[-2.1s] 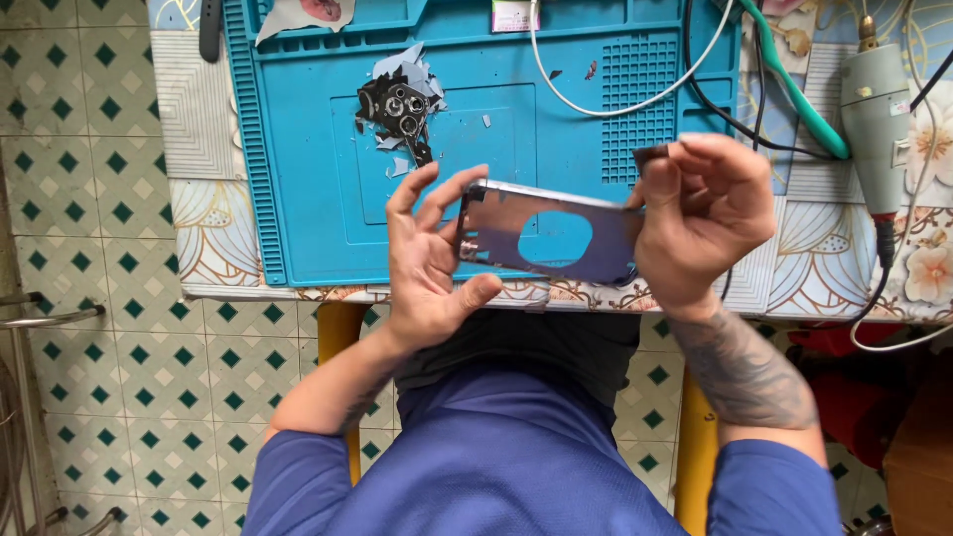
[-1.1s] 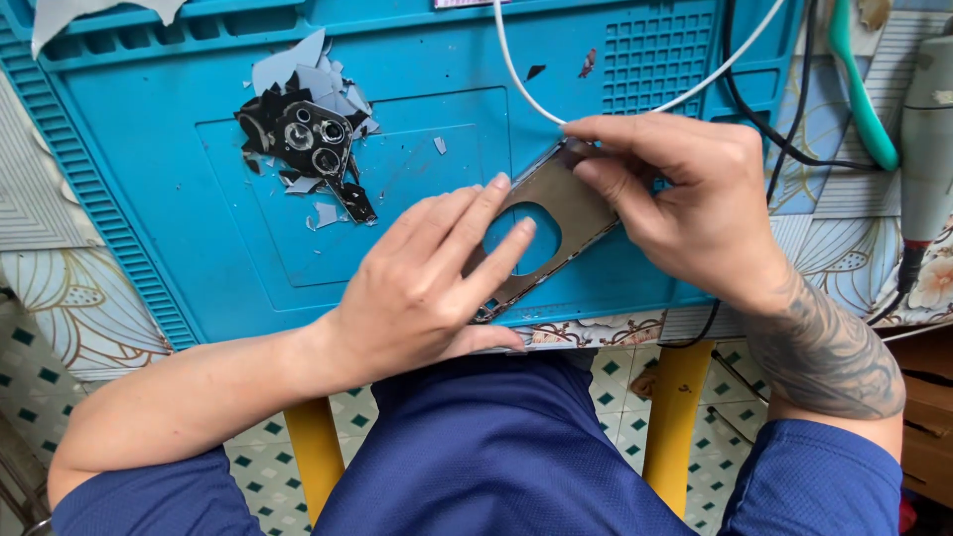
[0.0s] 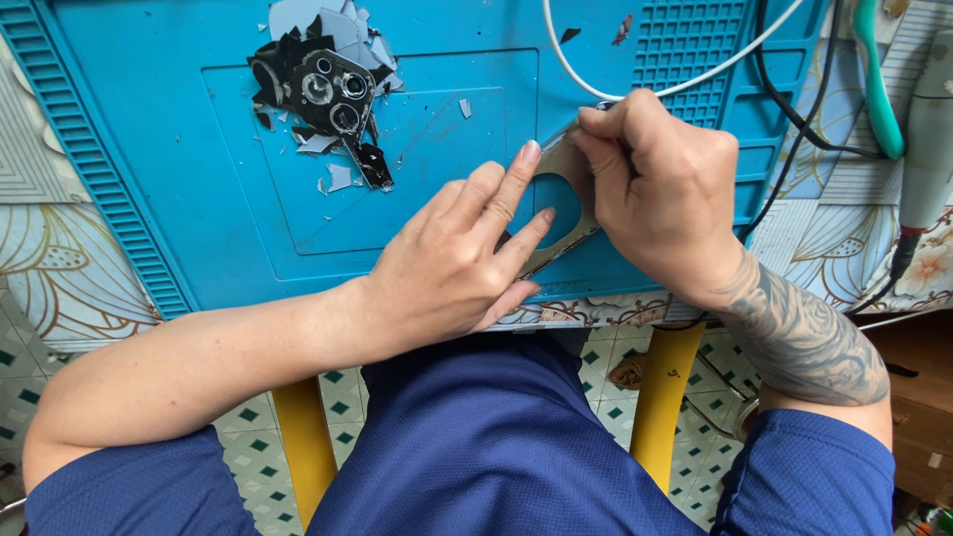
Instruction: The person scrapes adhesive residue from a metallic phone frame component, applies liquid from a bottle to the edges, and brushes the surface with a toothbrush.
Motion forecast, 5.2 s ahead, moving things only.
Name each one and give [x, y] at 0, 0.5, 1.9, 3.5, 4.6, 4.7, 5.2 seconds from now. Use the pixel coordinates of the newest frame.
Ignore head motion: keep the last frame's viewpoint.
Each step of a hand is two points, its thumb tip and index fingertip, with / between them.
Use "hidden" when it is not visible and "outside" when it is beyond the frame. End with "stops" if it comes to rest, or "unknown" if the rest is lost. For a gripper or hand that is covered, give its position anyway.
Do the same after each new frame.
metal phone frame with oval cutout: [551, 205] [550, 238] [541, 227] [522, 234] [558, 146] [560, 145] [549, 142]
small razor blade: [613, 131] [639, 132] hidden hidden [557, 213] [553, 211] [533, 201]
left hand: [531, 289]/[548, 211] [508, 279]/[537, 245] [479, 268]/[505, 227] [466, 296]/[556, 178] [540, 146]/[473, 165] [533, 154]/[470, 175] [529, 162]/[482, 161]
right hand: [586, 125]/[600, 134] [636, 142]/[641, 111] [669, 207]/[626, 190] [615, 204]/[617, 207] [573, 198]/[567, 201] [569, 194]/[563, 200] [540, 185]/[545, 185]

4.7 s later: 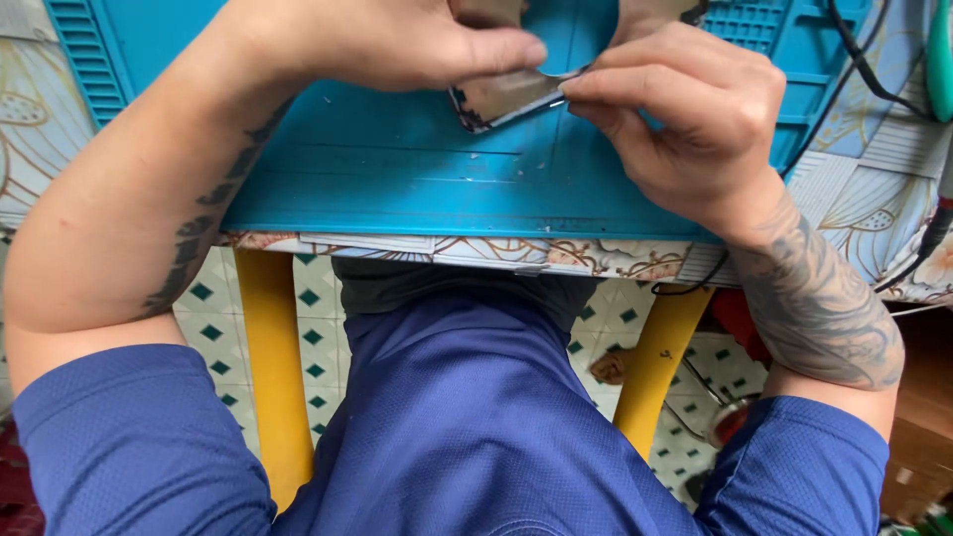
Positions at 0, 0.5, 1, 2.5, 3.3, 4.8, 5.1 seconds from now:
metal phone frame with oval cutout: [573, 37] [560, 46] [569, 46] [572, 54] [573, 63] [566, 51] [565, 56]
small razor blade: [558, 101] [536, 102] [549, 99] [556, 114] [556, 114] [546, 114] [541, 116]
left hand: [542, 46]/[471, 65] [536, 67]/[485, 64] [519, 77]/[492, 53] [470, 174]/[571, 46] [476, 169]/[566, 71] [486, 182]/[553, 111] [476, 188]/[543, 82]
right hand: [579, 80]/[571, 89] [547, 83]/[552, 82] [563, 85]/[565, 94] [571, 105]/[579, 107] [566, 101]/[587, 126] [554, 105]/[593, 115] [546, 107]/[576, 115]

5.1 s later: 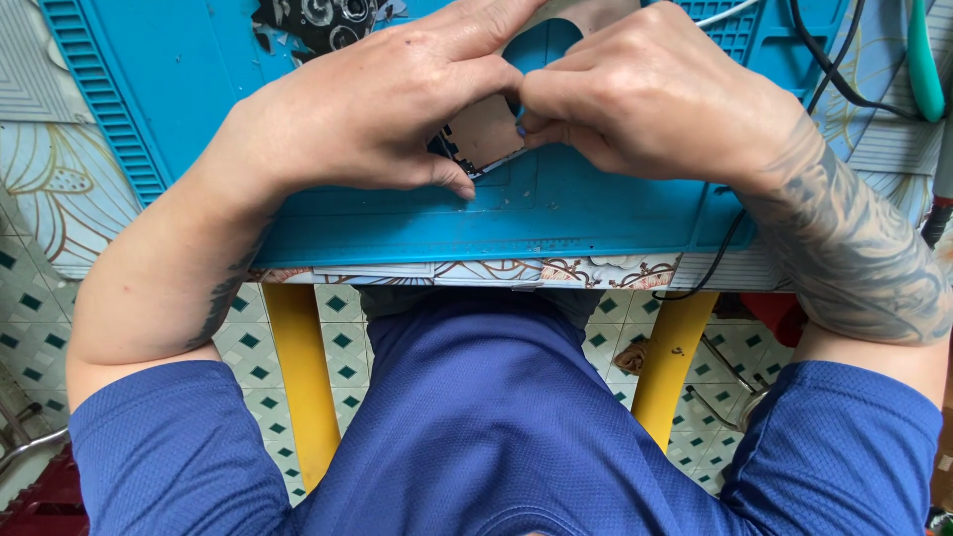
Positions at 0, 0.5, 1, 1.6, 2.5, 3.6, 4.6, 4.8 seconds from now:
small razor blade: [521, 130] [514, 137] [538, 123] [534, 129] [552, 114] stops
left hand: [462, 206]/[519, 96] [463, 205]/[540, 91] [464, 174]/[546, 64] [464, 171]/[549, 56] [467, 176]/[551, 41] [467, 172]/[543, 80] stops
right hand: [526, 119]/[557, 125] [515, 118]/[547, 123] [553, 149]/[529, 110] [546, 139]/[529, 120] [553, 118]/[551, 118] [561, 112]/[555, 117] [551, 118]/[557, 119] [551, 118]/[557, 120]

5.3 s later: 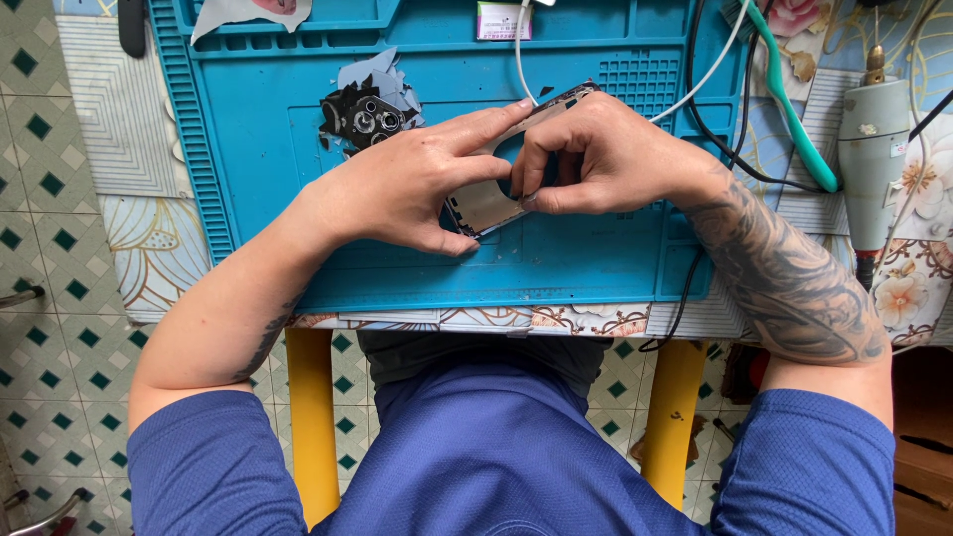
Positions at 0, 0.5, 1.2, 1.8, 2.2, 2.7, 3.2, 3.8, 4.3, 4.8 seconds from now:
small razor blade: [524, 199] [524, 199] [523, 199] [524, 198] [524, 199] [524, 199] [524, 199] [523, 199] [524, 199] [549, 101]
right hand: [525, 199]/[529, 200] [522, 200]/[529, 198] [522, 202]/[528, 200] [522, 202]/[529, 200] [522, 203]/[530, 199] [521, 203]/[530, 199] [522, 204]/[528, 199] [522, 205]/[528, 200] [523, 205]/[527, 200] [557, 120]/[554, 85]

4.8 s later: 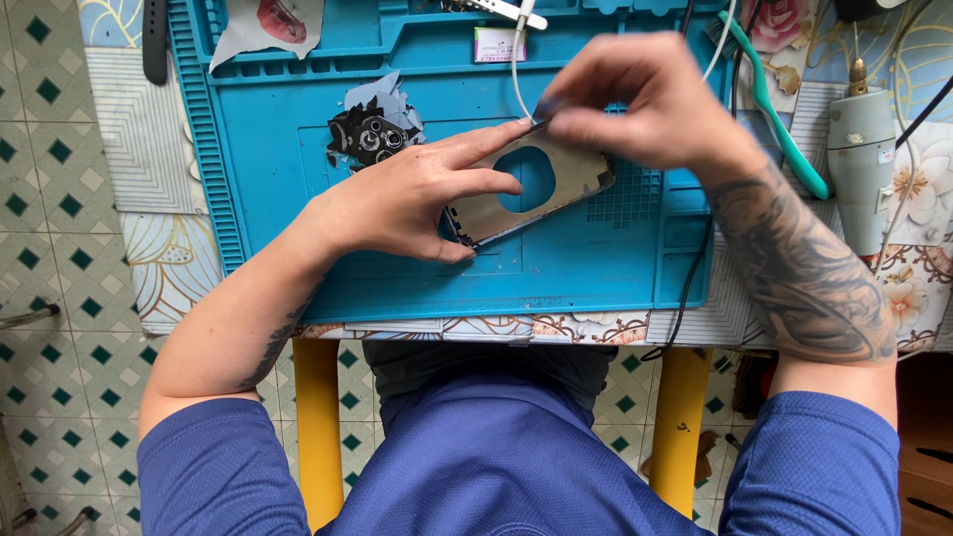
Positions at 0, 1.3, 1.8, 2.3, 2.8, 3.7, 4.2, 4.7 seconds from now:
metal phone frame with oval cutout: [524, 179] [537, 170] [558, 159] [557, 153] [548, 151] stops
small razor blade: [542, 115] [604, 30] stops
small clear plastic dropper bottle: hidden hidden hidden [685, 68] [577, 196] [633, 162] hidden hidden
left hand: [468, 253]/[517, 193] [463, 224]/[521, 176] [478, 226]/[532, 166] [481, 219]/[529, 148] [487, 215]/[516, 145] stops
right hand: [551, 132]/[547, 100] [553, 496]/[515, 461] unknown

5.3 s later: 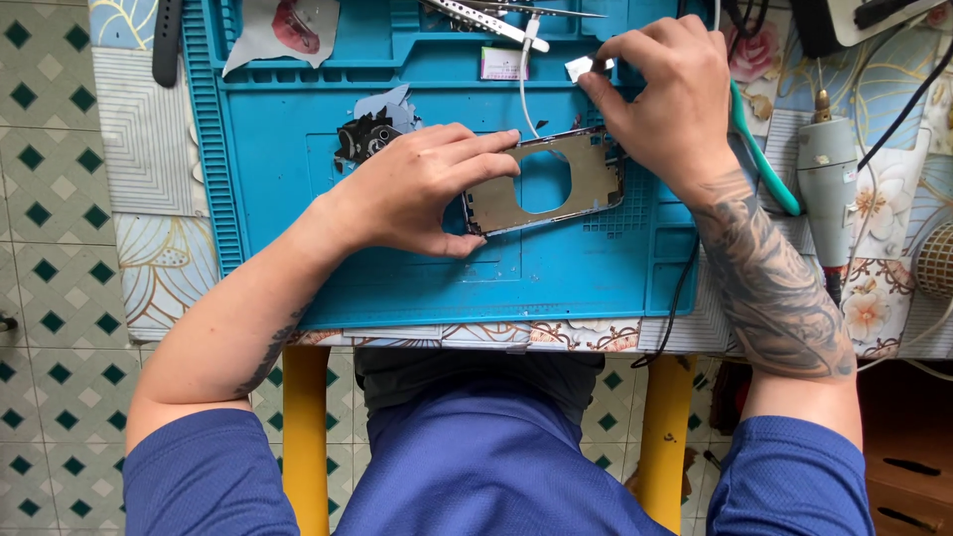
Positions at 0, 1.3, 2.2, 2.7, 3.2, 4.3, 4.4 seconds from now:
small razor blade: [585, 67] hidden [548, 203] [515, 224] [515, 224] [523, 226] [527, 221]
left hand: [476, 239]/[512, 173] [477, 244]/[514, 181] [478, 240]/[516, 181] [480, 245]/[519, 187] [483, 242]/[521, 189] [499, 231]/[516, 214] [492, 240]/[514, 215]
right hand: [583, 73]/[605, 60] [623, 123]/[612, 144] [551, 210]/[576, 215] [528, 222]/[538, 216] [519, 221]/[534, 220] [517, 214]/[546, 229] [527, 217]/[533, 220]

